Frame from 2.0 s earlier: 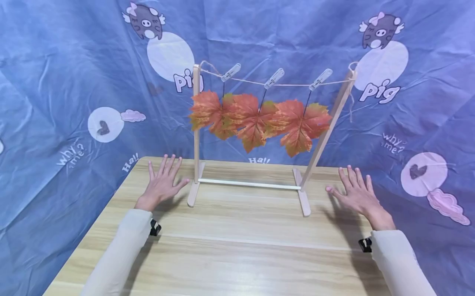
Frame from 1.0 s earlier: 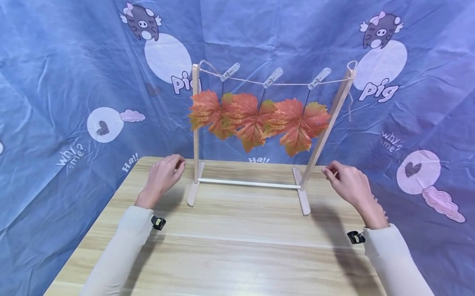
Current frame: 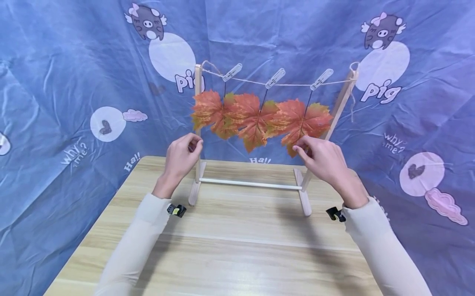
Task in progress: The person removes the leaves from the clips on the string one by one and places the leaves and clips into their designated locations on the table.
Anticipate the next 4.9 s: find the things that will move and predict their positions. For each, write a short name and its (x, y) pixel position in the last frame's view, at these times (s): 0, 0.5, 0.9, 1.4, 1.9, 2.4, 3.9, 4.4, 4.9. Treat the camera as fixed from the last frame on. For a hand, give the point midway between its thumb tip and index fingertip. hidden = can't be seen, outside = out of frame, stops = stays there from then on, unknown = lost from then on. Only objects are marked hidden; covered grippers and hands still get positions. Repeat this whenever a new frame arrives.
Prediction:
orange maple leaf: (216, 113) (216, 113) (216, 113) (216, 113) (216, 113) (224, 111) (216, 116) (209, 119) (204, 124)
pale blue clothespin: (233, 72) (233, 72) (233, 72) (233, 72) (233, 72) (233, 71) (235, 65) (238, 67) (251, 74)
left hand: (205, 141) (211, 130) (215, 119) (221, 100) (224, 83) (229, 81) (225, 83) (216, 86) (211, 92)
right hand: (301, 150) (282, 135) (263, 121) (253, 97) (246, 63) (237, 60) (241, 55) (243, 58) (256, 66)

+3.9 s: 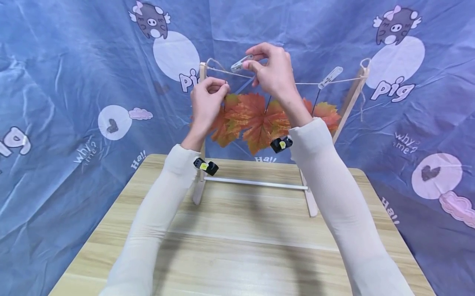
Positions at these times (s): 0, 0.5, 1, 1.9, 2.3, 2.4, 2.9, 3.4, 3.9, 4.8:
orange maple leaf: (225, 120) (218, 124) (213, 129) (214, 144) (217, 154) (219, 156) (223, 166) (226, 174) (229, 181) (234, 193)
pale blue clothespin: (242, 63) (245, 66) (258, 73) (277, 93) (287, 104) (290, 107) (300, 119) (310, 131) (323, 141) (332, 157)
left hand: (231, 82) (223, 86) (217, 92) (216, 110) (218, 119) (219, 121) (222, 133) (223, 142) (224, 151) (225, 165)
right hand: (248, 54) (251, 57) (264, 66) (285, 88) (297, 101) (300, 104) (310, 117) (318, 131) (331, 142) (339, 158)

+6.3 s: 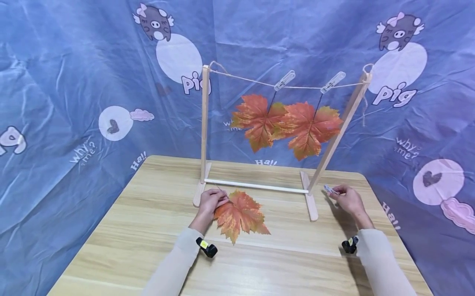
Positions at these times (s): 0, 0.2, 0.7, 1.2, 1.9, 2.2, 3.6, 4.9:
left hand: (229, 194) (229, 195) (226, 200) (224, 199) (222, 198) (222, 193) (233, 152) (271, 97)
right hand: (339, 194) (339, 197) (338, 197) (339, 196) (343, 191) (342, 183) (327, 144) (302, 76)

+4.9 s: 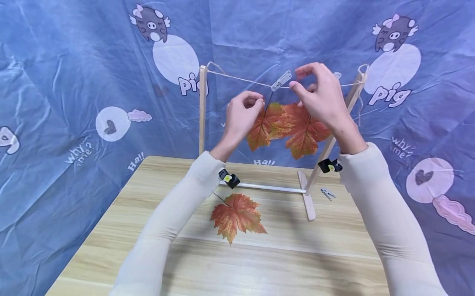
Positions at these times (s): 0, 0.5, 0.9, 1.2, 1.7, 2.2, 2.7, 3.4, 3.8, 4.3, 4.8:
orange maple leaf: (262, 125) (264, 124) (264, 126) (264, 126) (266, 129) (265, 132) (258, 133) (248, 138) (243, 142) (238, 149) (239, 156)
pale blue clothespin: (281, 81) (281, 81) (281, 82) (280, 83) (280, 82) (286, 76) (294, 75) (304, 84) (306, 96) (310, 106) (314, 116)
left hand: (268, 97) (276, 89) (280, 92) (281, 93) (280, 92) (278, 93) (268, 94) (254, 99) (248, 105) (241, 112) (239, 121)
right hand: (298, 76) (287, 69) (287, 72) (288, 75) (291, 72) (297, 67) (302, 68) (313, 79) (316, 93) (321, 105) (324, 117)

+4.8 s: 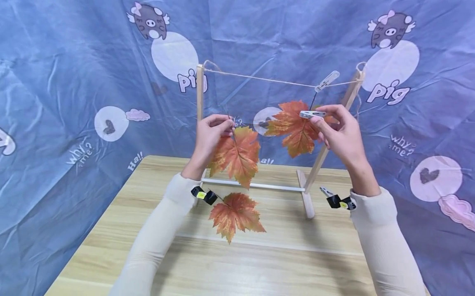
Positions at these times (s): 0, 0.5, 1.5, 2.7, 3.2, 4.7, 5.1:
orange maple leaf: (236, 155) (236, 167) (239, 185) (240, 204) (241, 210) (241, 219) (240, 221)
pale blue clothespin: (312, 114) (315, 124) (327, 140) (346, 166) (340, 180) (323, 201) (324, 202)
left hand: (236, 120) (235, 132) (236, 154) (236, 175) (236, 181) (235, 198) (235, 200)
right hand: (321, 114) (323, 124) (335, 139) (351, 168) (346, 182) (332, 207) (331, 206)

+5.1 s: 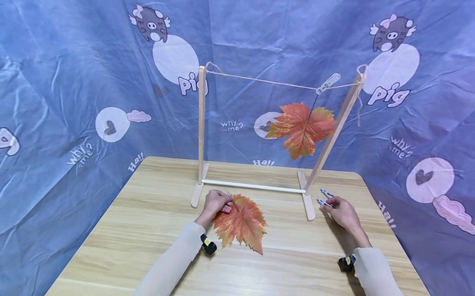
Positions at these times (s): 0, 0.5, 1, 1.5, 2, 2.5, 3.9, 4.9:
left hand: (236, 200) (235, 198) (227, 190) (222, 179) (225, 170) (232, 158) (287, 122) (314, 99)
right hand: (332, 207) (332, 206) (335, 200) (334, 188) (329, 177) (326, 160) (340, 99) (337, 77)

